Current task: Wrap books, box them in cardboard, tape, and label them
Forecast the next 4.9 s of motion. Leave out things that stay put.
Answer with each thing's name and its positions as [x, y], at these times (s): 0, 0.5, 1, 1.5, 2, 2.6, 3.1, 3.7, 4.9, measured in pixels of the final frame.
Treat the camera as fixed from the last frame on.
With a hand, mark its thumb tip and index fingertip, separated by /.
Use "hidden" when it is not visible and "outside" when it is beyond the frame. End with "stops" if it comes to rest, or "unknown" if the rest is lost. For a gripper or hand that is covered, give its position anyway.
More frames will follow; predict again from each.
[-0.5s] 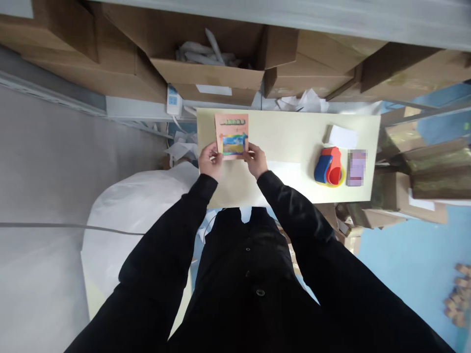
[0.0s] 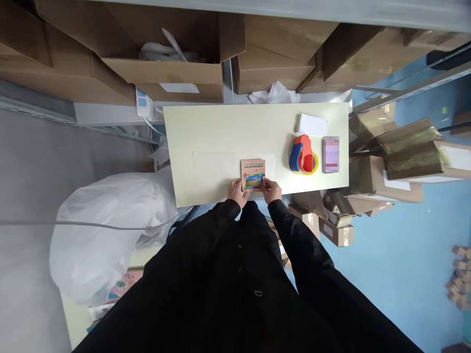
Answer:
small pink book with landscape cover: [253, 175] [256, 169] [255, 171] [255, 172] [252, 171] [235, 170] [233, 172] [223, 169] [179, 136]
translucent wrapping sheet: [232, 174] [232, 174] [235, 171] [233, 173] [234, 170] [230, 170] [234, 173] [225, 172] [179, 136]
left hand: [246, 192]/[244, 179] [246, 190]/[250, 177] [246, 192]/[249, 180] [250, 192]/[250, 179] [240, 171]/[250, 168] [236, 180]/[229, 173] [228, 170]/[234, 174] [229, 188]/[222, 182] [197, 205]/[194, 198]
right hand: [263, 188]/[264, 179] [249, 193]/[260, 174] [262, 182]/[273, 167] [263, 175]/[266, 172] [264, 168]/[251, 169] [242, 175]/[243, 168] [233, 180]/[236, 170] [239, 187]/[242, 174] [231, 203]/[229, 196]

